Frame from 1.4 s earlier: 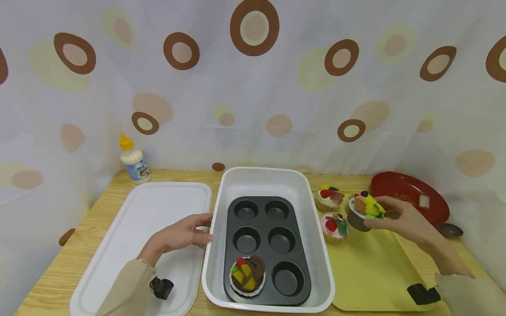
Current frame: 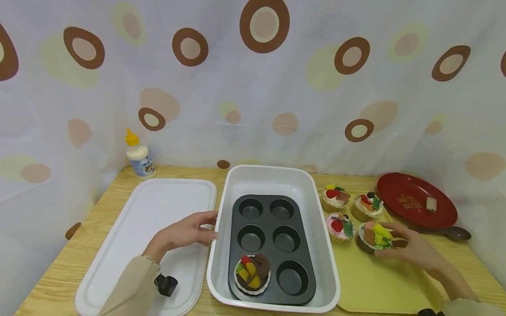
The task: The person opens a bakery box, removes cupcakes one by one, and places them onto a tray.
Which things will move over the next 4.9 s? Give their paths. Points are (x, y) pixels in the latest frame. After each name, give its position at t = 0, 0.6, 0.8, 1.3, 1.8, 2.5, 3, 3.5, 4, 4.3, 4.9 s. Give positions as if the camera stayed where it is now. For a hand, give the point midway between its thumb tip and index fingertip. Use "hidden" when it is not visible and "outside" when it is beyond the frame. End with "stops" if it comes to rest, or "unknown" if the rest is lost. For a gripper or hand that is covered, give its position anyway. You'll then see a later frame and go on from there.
chocolate cupcake with mango topping: (252, 274) (252, 274) (252, 274) (252, 274) (252, 274) (252, 274) (252, 274) (252, 273) (251, 271) (250, 267) (247, 244)
right hand: (378, 234) (388, 218) (369, 214) (306, 210) (259, 218) (257, 259) (258, 268) (257, 269) (256, 269) (254, 264) (251, 240)

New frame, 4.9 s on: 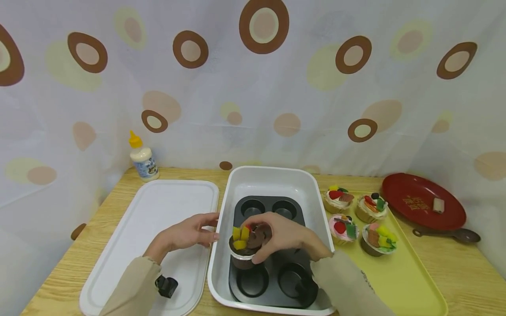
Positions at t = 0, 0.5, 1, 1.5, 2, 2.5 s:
chocolate cupcake with mango topping: (248, 246) (259, 224) (289, 220) (332, 226) (360, 250) (363, 270)
right hand: (252, 241) (263, 219) (292, 216) (332, 220) (364, 241) (364, 262)

